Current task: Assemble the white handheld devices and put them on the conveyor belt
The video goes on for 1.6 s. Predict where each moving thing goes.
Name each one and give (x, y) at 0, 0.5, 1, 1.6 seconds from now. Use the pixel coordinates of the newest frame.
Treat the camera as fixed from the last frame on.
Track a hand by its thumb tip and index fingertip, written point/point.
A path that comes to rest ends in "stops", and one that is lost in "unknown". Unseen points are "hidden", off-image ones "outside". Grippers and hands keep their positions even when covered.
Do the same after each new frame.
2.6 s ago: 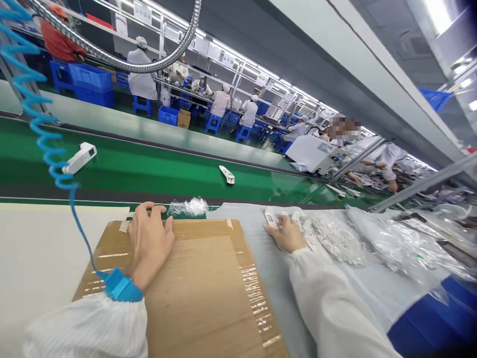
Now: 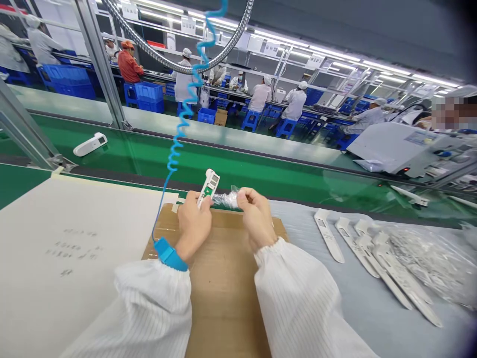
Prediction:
white handheld device: (208, 188) (207, 186) (219, 199) (237, 204)
white plastic cover: (328, 235) (315, 222) (303, 211) (238, 204)
left hand: (209, 198)/(208, 201) (218, 192)/(214, 191) (215, 187)/(226, 206) (237, 213)/(237, 203)
right hand: (236, 191)/(236, 200) (304, 204)/(299, 200) (306, 194)/(313, 202) (250, 204)/(245, 194)

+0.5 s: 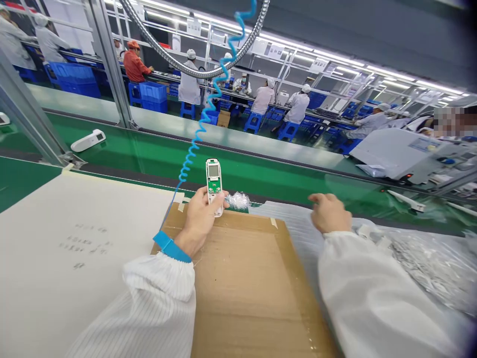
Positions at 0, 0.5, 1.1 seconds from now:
white handheld device: (214, 186) (225, 199) (242, 204)
white plastic cover: (319, 225) (307, 213) (244, 204)
left hand: (225, 192)/(221, 191) (222, 187)/(232, 206) (243, 213)/(243, 203)
right hand: (308, 207)/(303, 203) (311, 197)/(317, 205) (256, 205)/(250, 195)

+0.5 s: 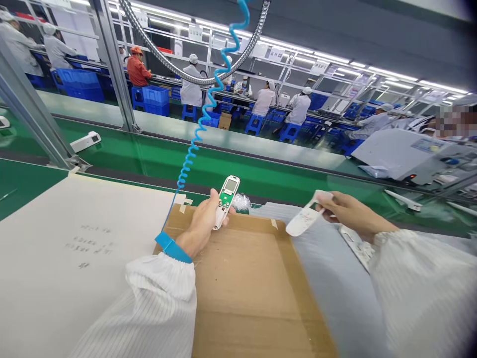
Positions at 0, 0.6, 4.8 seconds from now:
white handheld device: (226, 201) (243, 206) hidden
white plastic cover: (307, 215) (245, 206) hidden
left hand: (222, 189)/(232, 208) (243, 214)/(244, 205) unknown
right hand: (311, 199)/(317, 207) (256, 206)/(250, 197) unknown

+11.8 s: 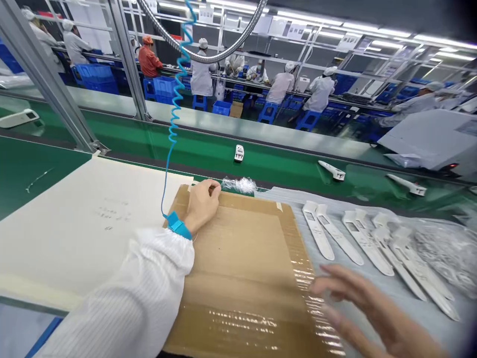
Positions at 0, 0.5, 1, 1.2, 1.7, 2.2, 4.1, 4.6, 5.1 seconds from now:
white handheld device: (238, 153) (238, 153) (228, 153) (234, 181) (239, 201) (216, 182) hidden (255, 185) (254, 185)
white plastic cover: (317, 230) (317, 230) (317, 230) (317, 230) (317, 230) (317, 230) (321, 220) (244, 186) (244, 189)
left hand: (217, 189)/(221, 191) (216, 188)/(221, 190) (217, 183)/(218, 178) (230, 183)/(227, 168) (239, 203)/(244, 201) (215, 185)/(218, 185) unknown
right hand: (327, 300)/(322, 258) (234, 157)/(241, 152) (236, 157)/(238, 155) (252, 178)/(246, 174) (255, 197)/(253, 194) (234, 177)/(232, 180) (323, 194)/(324, 195) (249, 186)/(243, 191) (258, 187)/(248, 191)

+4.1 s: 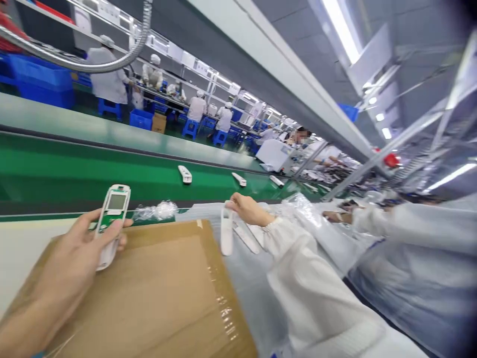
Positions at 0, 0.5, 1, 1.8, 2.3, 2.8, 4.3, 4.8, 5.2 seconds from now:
white handheld device: hidden (150, 228) (155, 224) (171, 233) (140, 231) (90, 198) outside stops
white handheld device: (185, 174) (185, 174) (185, 174) (185, 174) (185, 174) (185, 174) (139, 234) (115, 226) (118, 224)
white plastic cover: (227, 231) (163, 224) (161, 224) (171, 233) (145, 231) (91, 196) hidden hidden hidden
right hand: (227, 207)/(228, 207) (154, 224)/(154, 226) (165, 222)/(161, 223) (184, 210)/(174, 222) (161, 216)/(147, 224) (168, 215)/(165, 215) (152, 232)/(150, 232) (150, 221)/(152, 224) (151, 217)/(153, 226)

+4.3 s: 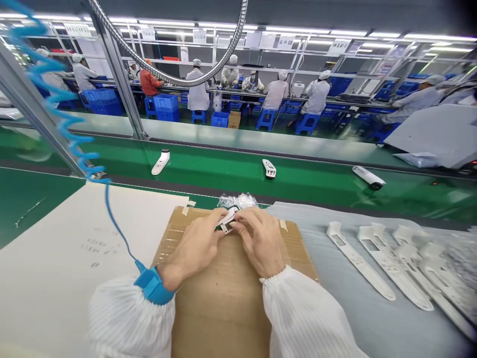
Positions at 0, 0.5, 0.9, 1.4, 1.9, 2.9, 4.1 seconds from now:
white handheld device: (227, 219) (210, 207) (212, 206) (203, 215) (225, 215) (252, 224) (168, 148)
white plastic cover: (360, 261) (360, 261) (360, 261) (342, 244) (295, 227) (250, 224) (169, 147)
left hand: (221, 231)/(232, 216) (214, 215)/(216, 204) (212, 216)/(213, 207) (215, 205)/(211, 205) (222, 206)/(220, 203) (243, 236)/(243, 221) (169, 157)/(166, 159)
right hand: (235, 219)/(234, 220) (234, 209)/(234, 212) (235, 206)/(236, 214) (324, 225)/(322, 220) (303, 204)/(300, 196) (265, 204)/(245, 213) (250, 210)/(244, 211)

